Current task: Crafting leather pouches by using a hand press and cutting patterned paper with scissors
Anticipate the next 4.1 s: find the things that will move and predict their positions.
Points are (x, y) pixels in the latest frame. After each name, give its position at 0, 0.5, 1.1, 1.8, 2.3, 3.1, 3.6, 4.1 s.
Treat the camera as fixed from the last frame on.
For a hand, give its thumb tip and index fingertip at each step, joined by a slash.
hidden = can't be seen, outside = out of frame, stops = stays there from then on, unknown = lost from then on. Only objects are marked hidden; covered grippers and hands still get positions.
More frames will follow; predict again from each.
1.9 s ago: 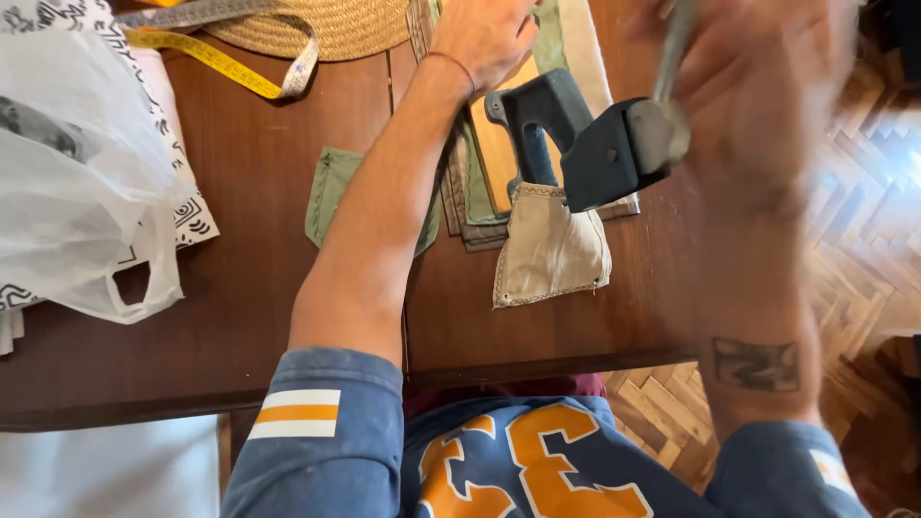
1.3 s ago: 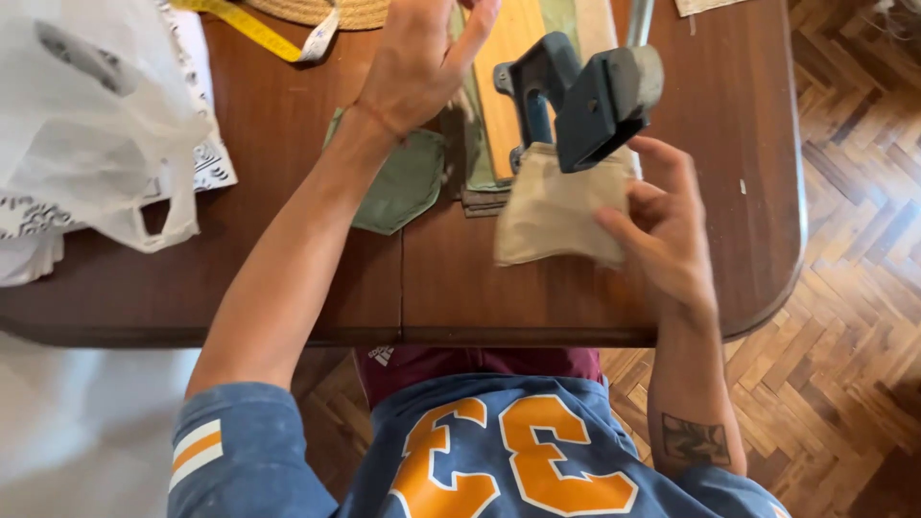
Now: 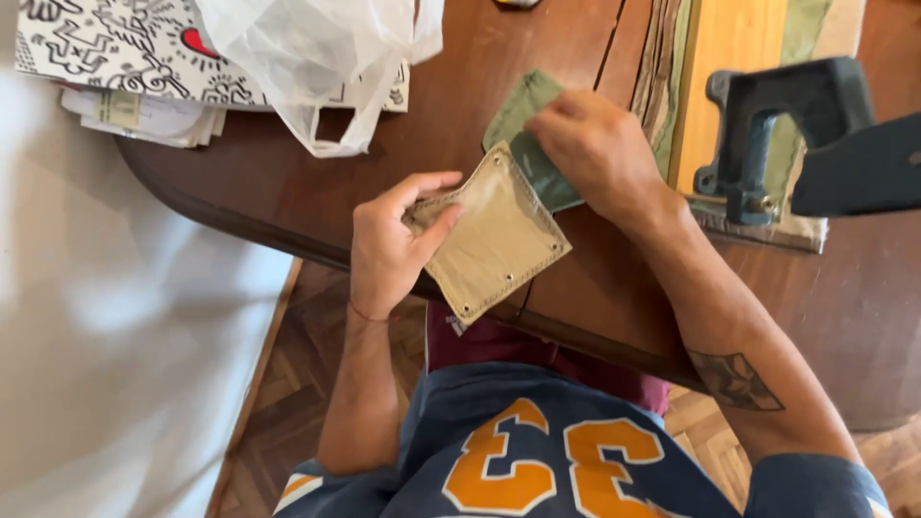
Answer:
beige stitched fabric square: (489, 235) (516, 252) (687, 294) (800, 329) (834, 336) (831, 397) (822, 414) (809, 400)
left hand: (460, 208)/(454, 178) (520, 224)/(520, 209) (624, 277)/(644, 271) (794, 400)/(794, 390) (825, 401)/(825, 419) (806, 496)/(806, 377) (820, 388)/(828, 357) (798, 371)/(804, 349)
right hand: (530, 136)/(525, 124) (546, 229)/(549, 227) (619, 265)/(637, 270) (796, 372)/(783, 360) (825, 395)/(800, 377) (840, 384)/(831, 377) (857, 383)/(826, 381) (797, 363)/(810, 323)

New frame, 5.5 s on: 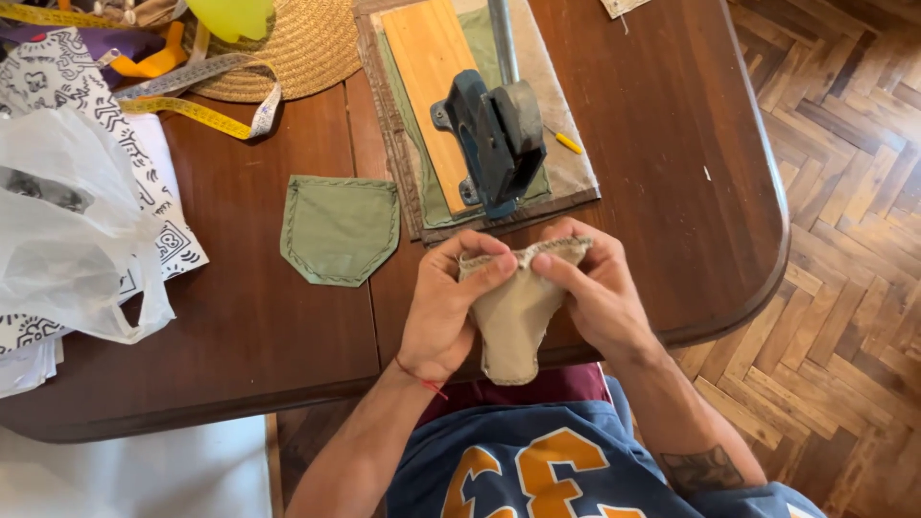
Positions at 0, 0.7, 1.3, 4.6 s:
beige stitched fabric square: (517, 302) (505, 245) (508, 263) (513, 248)
metal hand press with lever: (492, 141) (492, 141) (492, 141) (511, 146)
left hand: (517, 260)/(506, 252) (491, 186)/(486, 175) (494, 198)/(490, 195) (477, 35)/(449, 43)
right hand: (529, 256)/(539, 264) (512, 173)/(524, 189) (512, 188)/(525, 161) (845, 190)/(862, 181)

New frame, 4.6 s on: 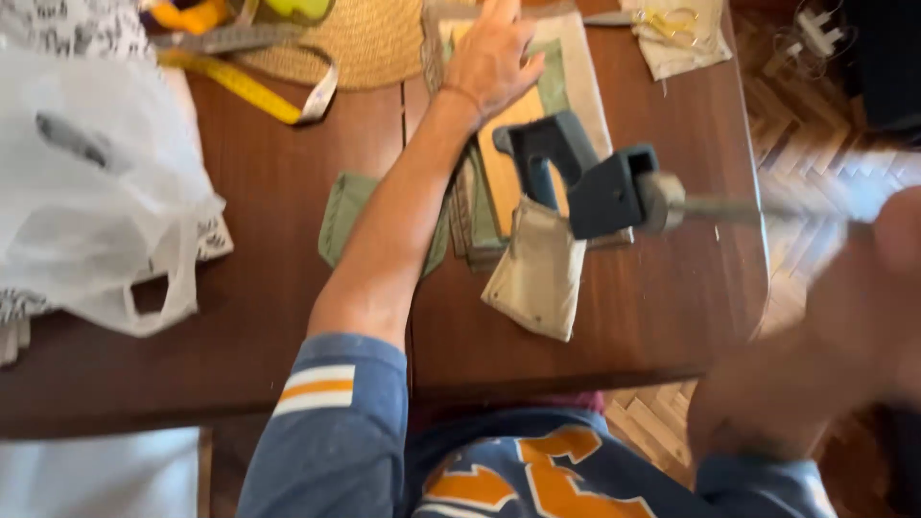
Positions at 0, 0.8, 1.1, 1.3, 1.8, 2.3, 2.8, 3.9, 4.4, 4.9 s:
beige stitched fabric square: (538, 270) (539, 240) (536, 271) (518, 303) (499, 311) (663, 347) outside outside stops
metal hand press with lever: (583, 180) (601, 172) stops
tall glass of yellow drink: hidden hidden hidden hidden hidden hidden outside outside outside (855, 1)
left hand: (541, 57)/(513, 59) (546, 239)/(540, 217) (535, 288)/(534, 266) (488, 364)/(504, 361) (484, 290)/(474, 245) (555, 339)/(538, 313) (558, 334)/(532, 337) unknown
right hand: (895, 280)/(914, 276) (574, 250)/(594, 230) (585, 278)/(609, 244) (584, 342)/(583, 359) (540, 296)/(569, 271) (713, 294)/(709, 291) outside outside outside (823, 26)/outside

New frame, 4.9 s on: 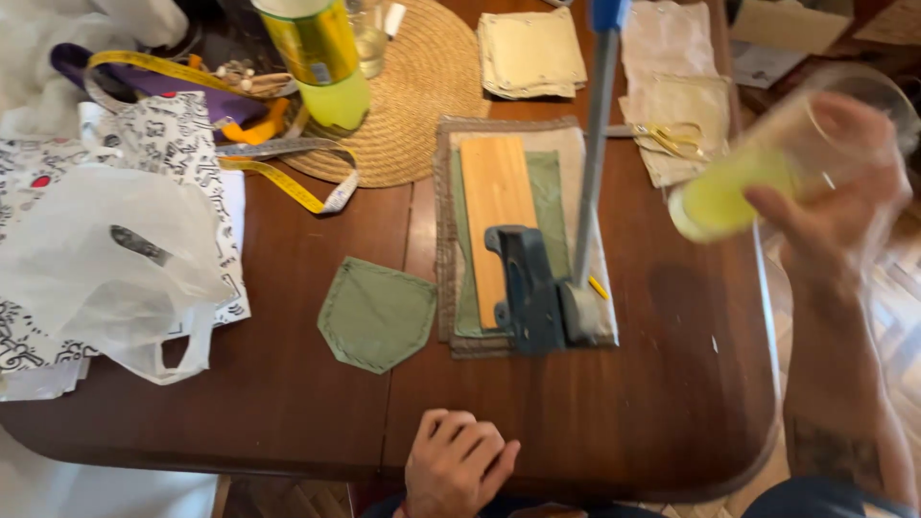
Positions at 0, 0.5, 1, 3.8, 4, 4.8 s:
metal hand press with lever: (540, 291) (540, 291) (522, 287) (516, 277) (514, 282) (517, 298)
tall glass of yellow drink: (777, 165) outside outside outside outside (871, 133)
left hand: (520, 441)/(500, 449) (581, 380)/(526, 261) (559, 321)/(555, 272) (551, 311)/(546, 266) (551, 312)/(544, 265) (544, 326)/(539, 267)
right hand: (742, 187)/(809, 110) outside outside outside outside (774, 148)/(904, 34)

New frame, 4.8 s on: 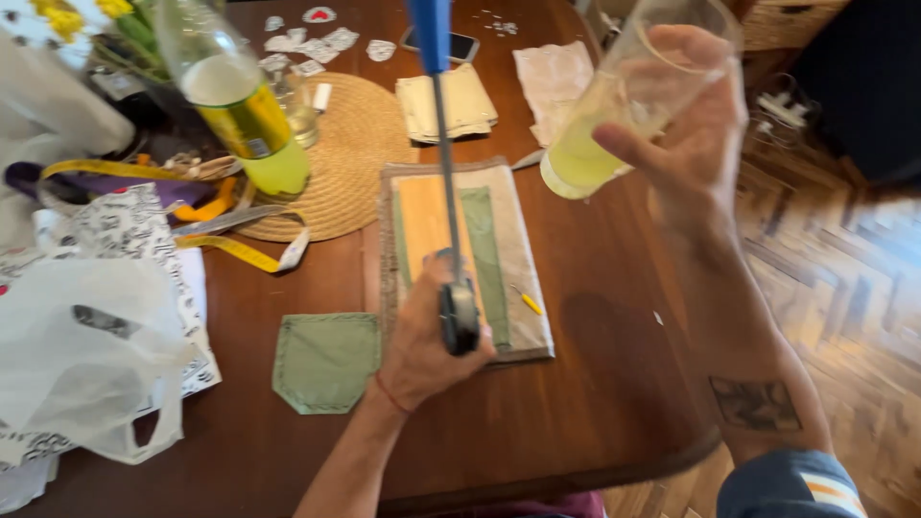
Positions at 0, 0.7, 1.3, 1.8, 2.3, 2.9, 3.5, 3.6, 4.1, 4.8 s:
metal hand press with lever: (456, 305) (437, 293) (462, 303) (509, 257) (252, 192) stops
tall glass of yellow drink: (633, 104) (323, 84) (317, 111) (317, 111) (317, 111) (317, 111) (317, 111) (317, 111) hidden hidden
white plastic bag: (89, 353) (89, 353) (89, 353) (89, 353) (36, 343) outside outside outside outside outside
doodle-patterned sheet with red hearts: (115, 237) (115, 237) (115, 237) (115, 237) (115, 237) (16, 374) (42, 344) (45, 318) (192, 265) outside
left hand: (483, 324)/(466, 272) (491, 343)/(478, 291) (515, 347)/(486, 279) (540, 292)/(509, 236) (187, 372)/(112, 304) (112, 290)/outside (118, 262)/(56, 218) (104, 262)/(49, 223) (79, 270)/outside outside
right hand: (600, 132)/(660, 38) (327, 98)/(332, 46) (402, 104)/(406, 51) unknown

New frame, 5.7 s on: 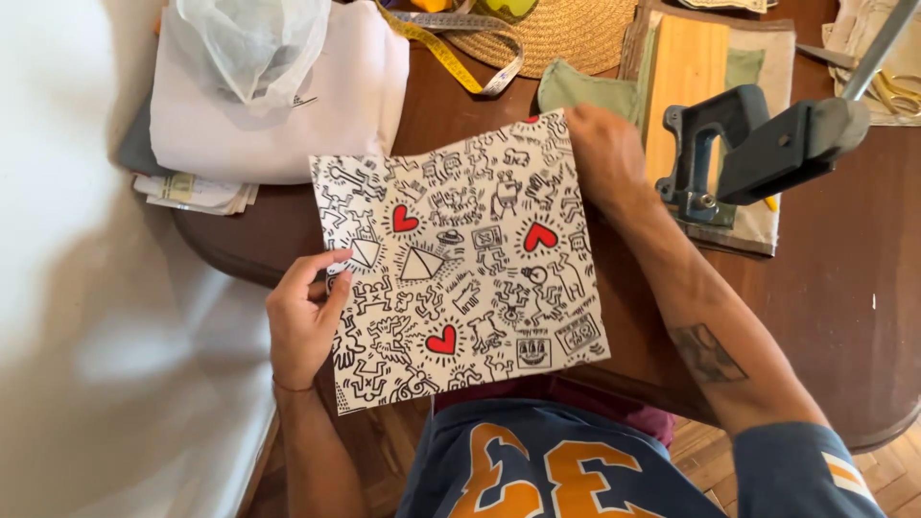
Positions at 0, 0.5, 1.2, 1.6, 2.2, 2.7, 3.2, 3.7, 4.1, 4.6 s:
green fabric pocket: (583, 92) (561, 55) stops
doodle-patterned sheet with red hearts: (460, 262) (507, 240) (505, 244) (481, 250) (487, 241) (472, 256) (473, 263) (472, 257) (493, 242) (497, 299)
left hand: (346, 269)/(346, 250) (401, 227)/(402, 212) (385, 313)/(403, 304) (359, 262)/(357, 270) (374, 242)/(356, 266) (353, 258)/(339, 284) (351, 262)/(340, 288) (352, 257)/(338, 283) (360, 270)/(342, 275) (361, 358)/(390, 353)
right hand: (563, 140)/(571, 132) (577, 94)/(547, 44) (492, 327)/(480, 325) (565, 260)/(563, 218) (568, 219)/(598, 180) (569, 230)/(598, 190) (568, 235)/(593, 200) (558, 237)/(588, 196) (638, 260)/(671, 204) (691, 241)/(729, 223)

